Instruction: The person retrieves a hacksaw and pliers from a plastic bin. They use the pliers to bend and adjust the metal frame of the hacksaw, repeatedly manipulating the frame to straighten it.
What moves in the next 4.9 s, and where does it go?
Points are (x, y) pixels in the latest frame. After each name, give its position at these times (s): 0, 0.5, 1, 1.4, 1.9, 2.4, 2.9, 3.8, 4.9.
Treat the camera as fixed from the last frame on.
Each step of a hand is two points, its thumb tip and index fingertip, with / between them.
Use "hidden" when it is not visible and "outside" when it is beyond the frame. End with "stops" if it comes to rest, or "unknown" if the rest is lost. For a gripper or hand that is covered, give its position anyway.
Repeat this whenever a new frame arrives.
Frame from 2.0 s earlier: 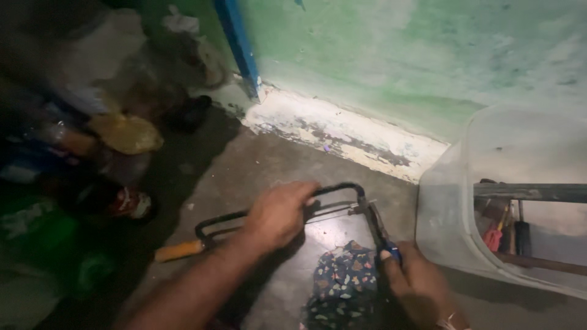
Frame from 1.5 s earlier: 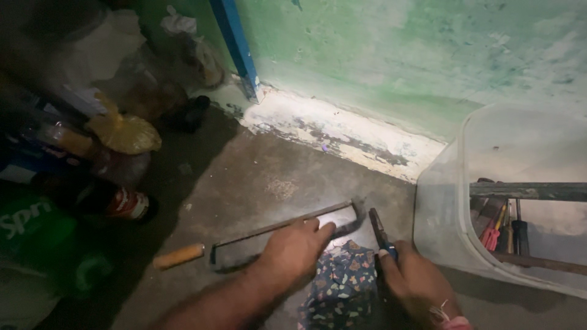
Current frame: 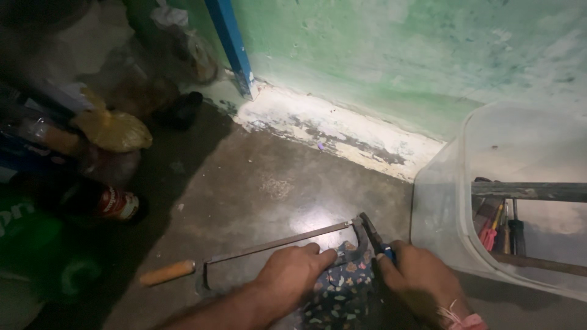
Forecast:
hacksaw with wooden handle: (260, 257) (260, 259) (259, 261) (261, 254) (257, 258) (256, 260) (252, 256) (246, 247) (249, 250)
left hand: (314, 284)/(328, 263) (326, 276)/(333, 256) (332, 279)/(338, 257) (332, 278)/(340, 255) (328, 279)/(335, 259) (325, 278)/(334, 261) (336, 271)/(331, 255) (343, 264)/(331, 255) (339, 264)/(329, 262)
right hand: (382, 255)/(392, 256) (378, 262)/(390, 259) (385, 258)/(396, 253) (379, 257)/(390, 249) (374, 263)/(380, 246) stops

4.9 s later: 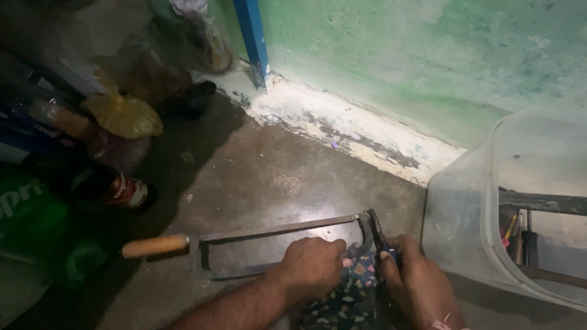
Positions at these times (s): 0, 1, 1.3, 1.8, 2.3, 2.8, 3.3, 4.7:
hacksaw with wooden handle: (257, 244) (253, 227) (252, 235) (251, 237) (252, 242) (251, 241) (251, 225) (255, 221)
left hand: (349, 263)/(338, 260) (346, 258)/(333, 258) (349, 261)/(337, 259) (351, 262)/(338, 261) (360, 256)/(339, 265) (364, 244)/(335, 254) (356, 229)/(329, 234) (337, 192)/(324, 202)
right hand: (387, 256)/(393, 249) (386, 255)/(393, 250) (386, 254)/(394, 248) (384, 255)/(392, 251) (383, 257)/(392, 248) (383, 258)/(390, 249) (378, 254)/(388, 246) (377, 260)/(383, 243)

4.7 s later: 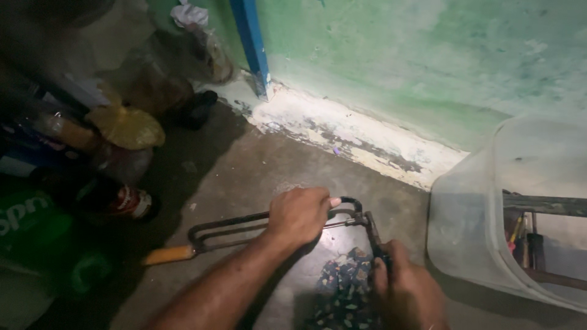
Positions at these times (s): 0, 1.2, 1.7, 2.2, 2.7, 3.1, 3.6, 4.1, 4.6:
hacksaw with wooden handle: (257, 227) (255, 243) (258, 262) (257, 251) (255, 253) (241, 257) (238, 249) (236, 245) (234, 241)
left hand: (337, 197)/(325, 207) (335, 209)/(321, 213) (343, 224)/(333, 232) (345, 262)/(333, 255) (342, 267)/(334, 259) (338, 267)/(335, 261) (335, 266)/(335, 259) stops
right hand: (378, 264)/(384, 246) (382, 257)/(387, 251) (383, 260)/(395, 251) (386, 259)/(395, 251) (388, 264)/(395, 250) (386, 273)/(391, 255) (385, 270)/(388, 253) (385, 261)/(389, 250) (387, 256)/(384, 246)

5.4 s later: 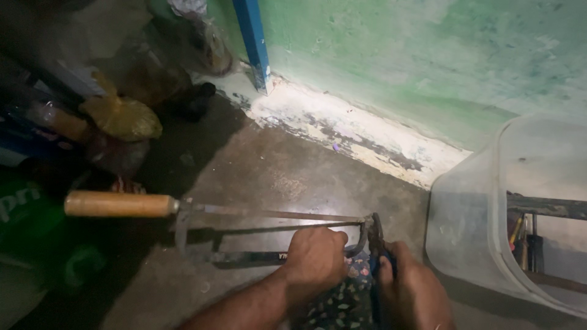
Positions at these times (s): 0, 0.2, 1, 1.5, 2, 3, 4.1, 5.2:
hacksaw with wooden handle: (229, 225) (236, 227) (242, 229) (245, 220) (260, 228) (262, 218) (249, 235) (264, 267)
left hand: (341, 261)/(336, 254) (352, 268)/(344, 258) (368, 250)/(347, 241) (361, 224)/(338, 227) (343, 200)/(331, 208) (335, 188)/(324, 189) (319, 200)/(317, 195) (351, 281)/(356, 267)

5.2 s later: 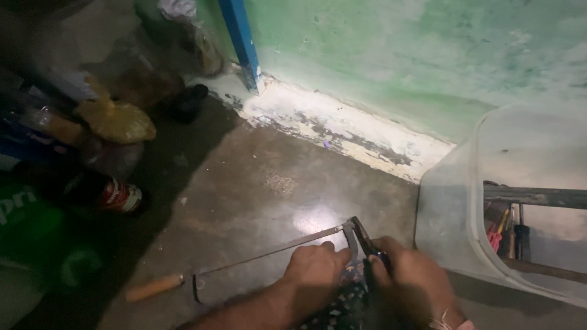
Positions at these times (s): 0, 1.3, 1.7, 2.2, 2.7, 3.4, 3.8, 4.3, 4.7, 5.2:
hacksaw with wooden handle: (255, 265) (239, 255) (238, 259) (243, 248) (250, 228) (249, 224) (246, 229) (241, 240) (251, 252) (254, 255)
blue-handled pliers: (370, 248) (362, 247) (364, 246) (364, 245) (366, 243) (365, 242) (366, 242) (378, 236) (374, 241) (372, 239)
left hand: (340, 275)/(345, 262) (335, 279)/(334, 261) (343, 261)/(332, 247) (338, 236)/(325, 230) (332, 212)/(322, 208) (323, 195)/(316, 193) (321, 193)/(316, 191) (322, 212)/(322, 205) (332, 258)/(332, 246) (333, 259)/(348, 242)
right hand: (371, 259)/(373, 247) (367, 262)/(368, 245) (366, 261)/(365, 244) (367, 260)/(366, 246) (367, 257)/(367, 245) (367, 257)/(369, 244) (368, 253)/(370, 237) (381, 248)/(384, 237) (376, 253)/(378, 240) (370, 250)/(376, 240)

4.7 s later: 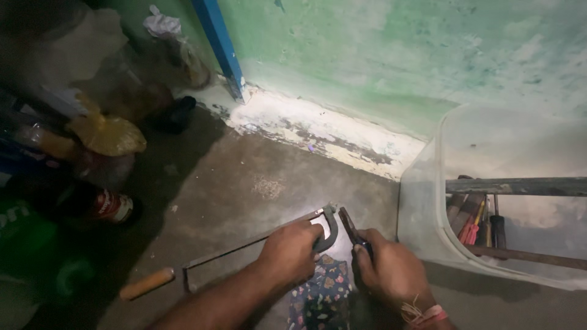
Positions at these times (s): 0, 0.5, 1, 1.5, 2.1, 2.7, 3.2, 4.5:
hacksaw with wooden handle: (240, 254) (243, 257) (244, 250) (244, 246) (246, 244) (243, 240) stops
left hand: (317, 257)/(317, 245) (319, 257)/(333, 241) (324, 257)/(335, 242) (322, 256)/(332, 243) (320, 254)/(330, 239) (314, 250)/(324, 239) (316, 249)/(323, 236) (313, 256)/(316, 239)
right hand: (358, 250)/(360, 238) (353, 247)/(359, 239) (352, 242)/(359, 231) (358, 253)/(357, 229) (358, 245)/(361, 229) (360, 248)/(355, 224) stops

